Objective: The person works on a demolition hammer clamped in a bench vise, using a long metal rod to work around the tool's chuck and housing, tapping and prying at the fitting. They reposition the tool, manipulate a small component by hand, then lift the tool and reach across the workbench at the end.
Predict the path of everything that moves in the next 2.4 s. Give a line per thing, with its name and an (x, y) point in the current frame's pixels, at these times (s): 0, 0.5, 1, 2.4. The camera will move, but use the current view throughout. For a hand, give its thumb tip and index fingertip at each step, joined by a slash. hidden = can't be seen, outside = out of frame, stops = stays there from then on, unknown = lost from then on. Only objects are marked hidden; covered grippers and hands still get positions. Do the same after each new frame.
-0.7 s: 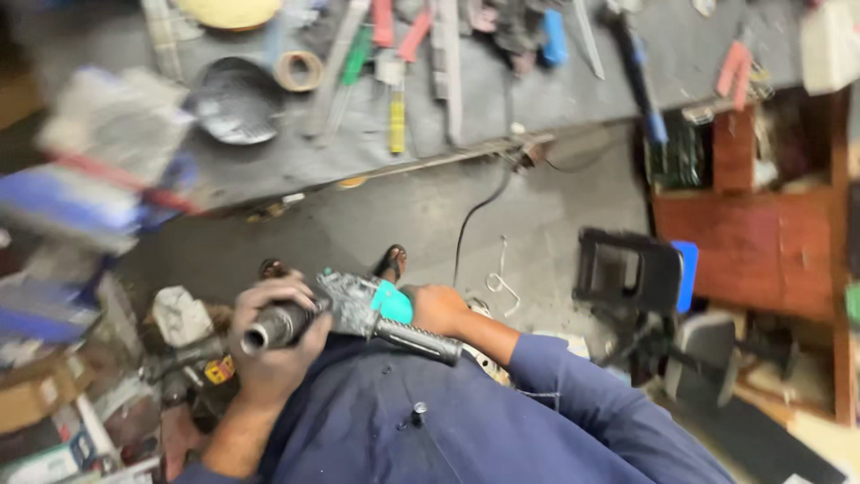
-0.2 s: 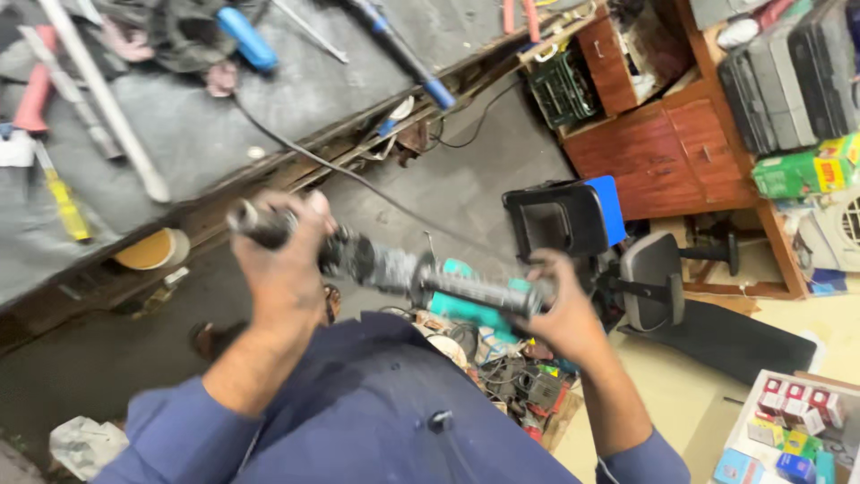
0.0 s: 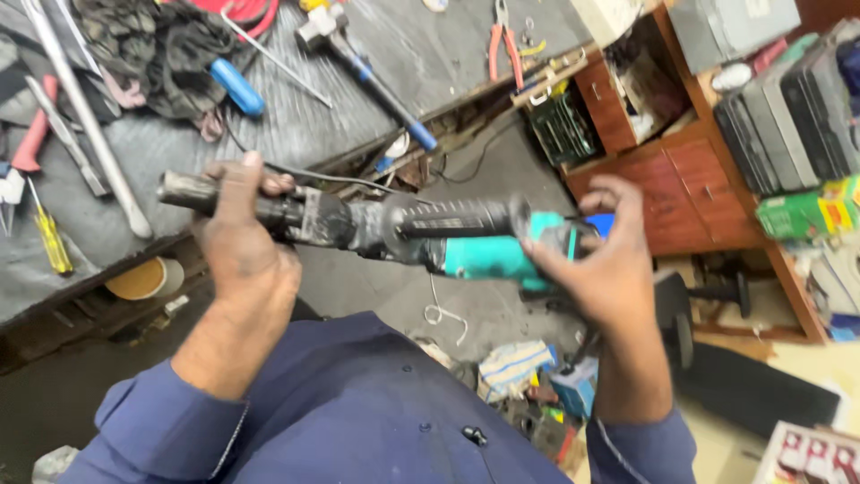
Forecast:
teal and gray demolition hammer: (396, 235) (242, 158) (327, 60) (350, 50)
left hand: (252, 165)/(240, 178) (20, 242)/(50, 268) (136, 137)/(145, 154) (133, 44)/outside
right hand: (528, 250)/(591, 183) (358, 69)/outside outside (439, 25)/outside

